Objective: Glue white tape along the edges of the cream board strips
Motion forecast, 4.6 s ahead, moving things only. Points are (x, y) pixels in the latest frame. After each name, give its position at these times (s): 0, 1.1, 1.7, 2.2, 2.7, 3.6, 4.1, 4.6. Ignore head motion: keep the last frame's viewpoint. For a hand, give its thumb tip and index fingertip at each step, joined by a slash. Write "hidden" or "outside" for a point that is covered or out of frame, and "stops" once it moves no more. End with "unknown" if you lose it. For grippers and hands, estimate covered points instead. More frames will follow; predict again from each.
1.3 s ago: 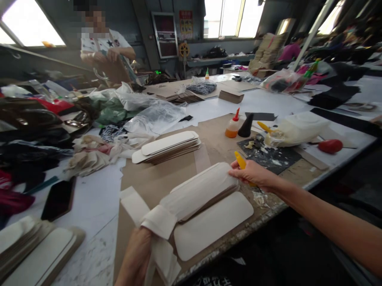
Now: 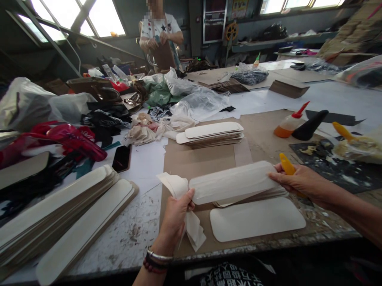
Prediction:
yellow-handled glue brush: (288, 168) (253, 131) (248, 186) (257, 201) (277, 179) (294, 170) (271, 195) (260, 210)
bunch of white tape strips: (182, 203) hidden (213, 185) (213, 213) (221, 244) (217, 226) (217, 224) (217, 223)
cream board strip: (233, 182) (209, 157) stops
right hand: (266, 173)/(274, 175) (245, 136)/(250, 139) (232, 190)/(239, 191) (245, 195)/(249, 210) (275, 166)/(267, 180) (284, 166)/(286, 171) (270, 190)/(263, 189) (258, 206)/(251, 202)

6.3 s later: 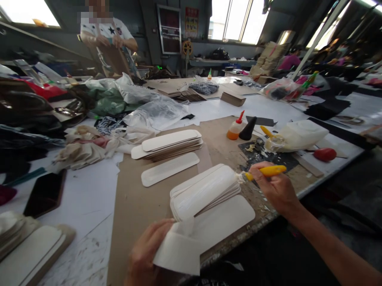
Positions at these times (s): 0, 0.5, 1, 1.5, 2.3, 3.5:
yellow-handled glue brush: (261, 172) (201, 222) (202, 214) (212, 206) (204, 255) (189, 190)
bunch of white tape strips: (179, 249) (173, 262) (175, 248) (174, 240) (145, 267) (185, 263)
single white tape strip: hidden hidden hidden (193, 205) (197, 283) (198, 187)
left hand: (174, 240)/(176, 228) (190, 237)/(201, 251) (193, 244)/(205, 245) (186, 243)/(199, 241) (172, 273)/(175, 263) (178, 244)/(183, 232)
right hand: (251, 168)/(250, 172) (185, 237)/(189, 235) (184, 224)/(192, 224) (190, 210)/(196, 208) (197, 272)/(204, 277) (188, 197)/(195, 196)

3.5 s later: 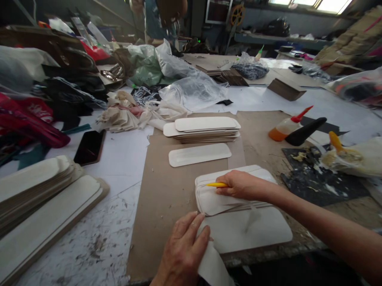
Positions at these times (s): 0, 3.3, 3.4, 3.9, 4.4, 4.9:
yellow-handled glue brush: (220, 185) (295, 176) (299, 175) (330, 184) (327, 190) (310, 189)
bunch of white tape strips: (210, 262) (218, 243) (218, 248) (172, 217) (180, 214) (170, 204)
cream board strip: (236, 192) (236, 192) (238, 191) (249, 189) (243, 199) (229, 195)
single white tape strip: (230, 184) (237, 190) (239, 191) (249, 188) (244, 200) (230, 195)
left hand: (204, 238)/(209, 228) (205, 228)/(207, 222) (203, 228)/(208, 222) (188, 208)/(185, 198) (199, 214)/(187, 216) (190, 207)/(179, 205)
right hand: (218, 192)/(225, 194) (283, 176)/(281, 180) (282, 175)/(284, 180) (301, 177)/(306, 184) (300, 184)/(300, 190) (284, 181)/(287, 190)

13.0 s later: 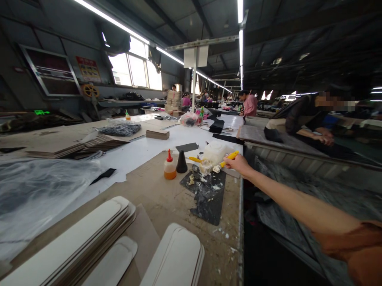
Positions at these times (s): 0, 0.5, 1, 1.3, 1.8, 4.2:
yellow-handled glue brush: (226, 161) (239, 181) (223, 226) outside outside outside
right hand: (224, 159)/(224, 160) (241, 174)/(244, 178) (219, 215)/(220, 216) outside outside outside

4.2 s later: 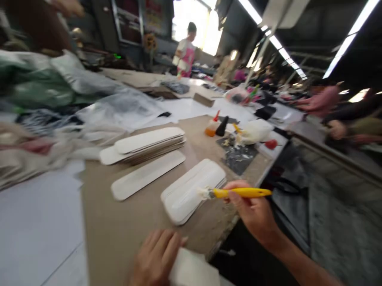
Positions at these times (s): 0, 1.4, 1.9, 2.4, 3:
yellow-handled glue brush: (233, 193) (235, 167) (225, 187) (243, 194) (265, 196)
bunch of white tape strips: (192, 269) (184, 253) (190, 239) (197, 225) (226, 193)
left hand: (175, 252)/(181, 244) (173, 258)/(180, 230) unknown
right hand: (226, 192)/(222, 194) (232, 167)/(231, 167) (225, 184)/(221, 186) (234, 190)/(229, 201) (254, 198)/(249, 207)

